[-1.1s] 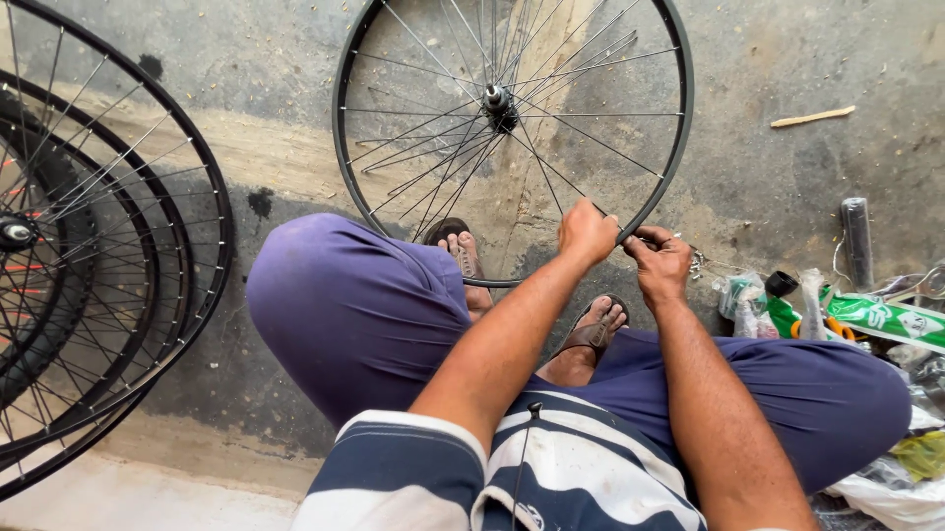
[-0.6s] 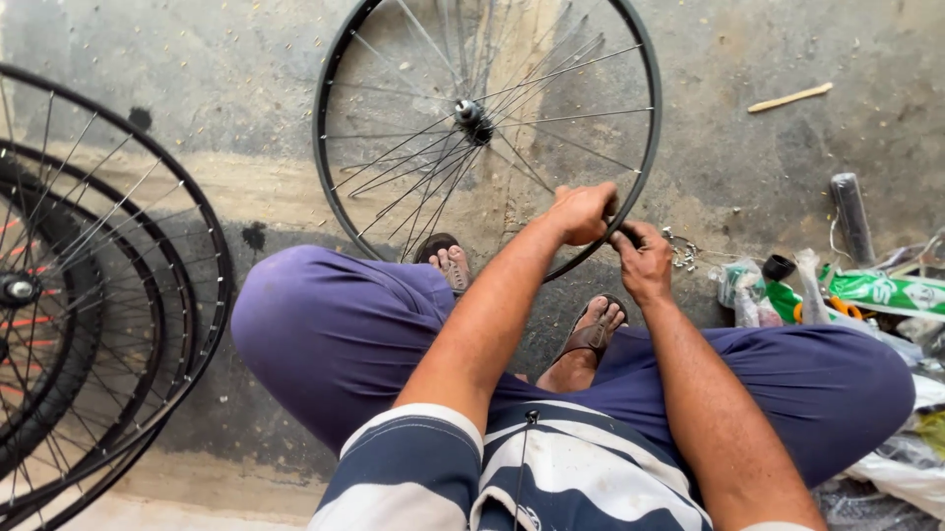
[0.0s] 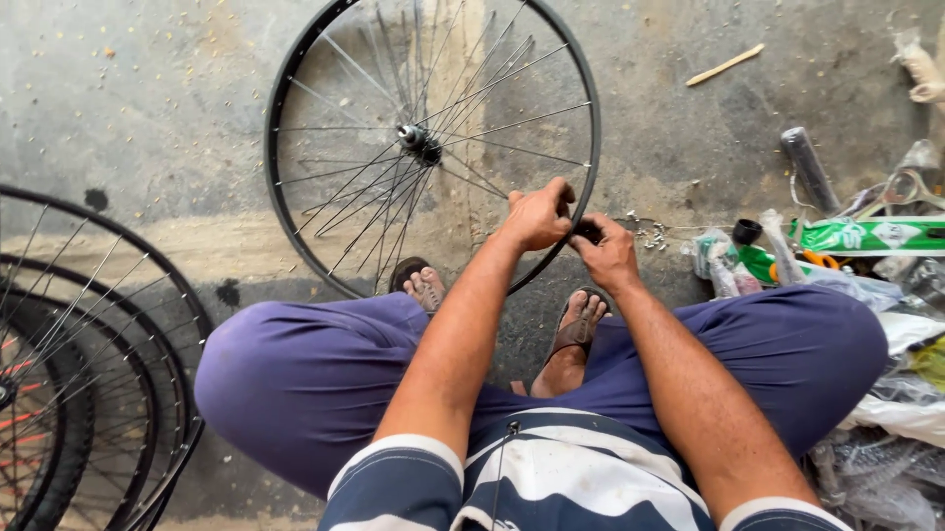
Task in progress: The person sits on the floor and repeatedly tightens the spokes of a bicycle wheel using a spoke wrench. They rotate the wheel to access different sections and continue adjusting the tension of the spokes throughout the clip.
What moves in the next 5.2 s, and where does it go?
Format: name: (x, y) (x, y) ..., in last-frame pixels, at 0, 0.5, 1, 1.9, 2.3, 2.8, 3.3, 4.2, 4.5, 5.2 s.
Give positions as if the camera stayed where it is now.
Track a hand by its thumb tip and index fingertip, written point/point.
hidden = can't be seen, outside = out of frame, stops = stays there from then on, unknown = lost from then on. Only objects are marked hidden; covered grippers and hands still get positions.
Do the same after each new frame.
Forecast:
small silver spoke nipple: hidden hidden hidden (634, 237) (658, 211) (647, 158) (627, 186) (594, 231) (596, 235) hidden
left hand: (565, 225)/(568, 202) (563, 223)/(569, 203) (568, 222)/(577, 205) (567, 221)/(579, 209) (568, 220)/(580, 204) (569, 209)/(576, 193) (601, 168)/(653, 166) (559, 234)/(549, 229) (578, 213)/(566, 208) (580, 214)/(572, 208)
right hand: (571, 239)/(575, 224) (574, 240)/(576, 222) (649, 223)/(689, 217) (643, 243)/(640, 235) (661, 195)/(665, 185) (665, 155)/(645, 147) (665, 160)/(659, 138) (601, 228)/(602, 225) (605, 245)/(605, 235) (597, 236)/(613, 220)

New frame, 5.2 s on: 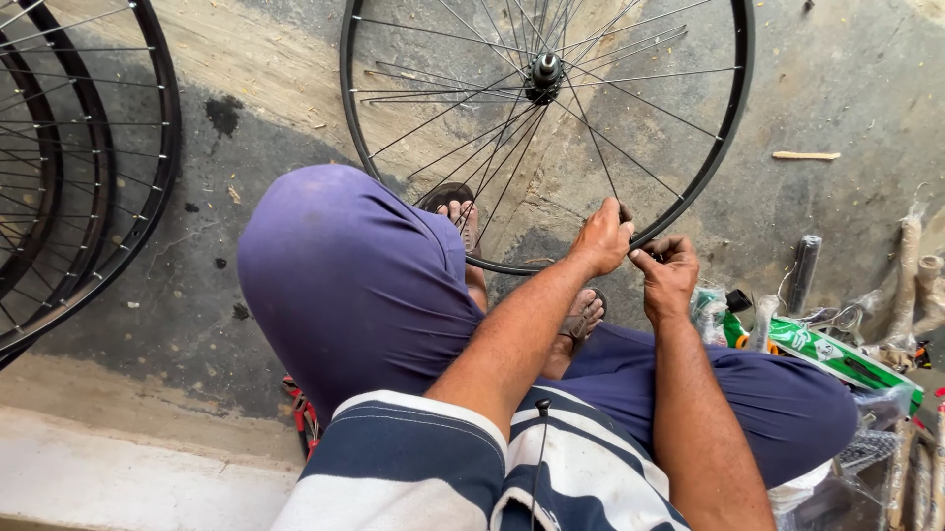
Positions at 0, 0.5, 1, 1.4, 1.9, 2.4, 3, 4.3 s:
black bicycle wheel with partly laced spokes: (545, 80) (543, 74) (544, 86) (543, 88) (542, 91) (542, 91) (543, 91) (544, 28)
left hand: (629, 225)/(621, 215) (631, 216)/(617, 210) (624, 226)/(633, 203) (628, 223)/(632, 197) (622, 224)/(628, 197) (619, 221)/(621, 200) (620, 220)/(624, 200) (541, 105)/(539, 74)
right hand: (633, 252)/(657, 246) (632, 241)/(644, 234) (616, 223)/(626, 213) (606, 219)/(616, 208) (601, 222)/(613, 211) (602, 223)/(614, 212) (605, 226)/(616, 214) (582, 190)/(579, 199)

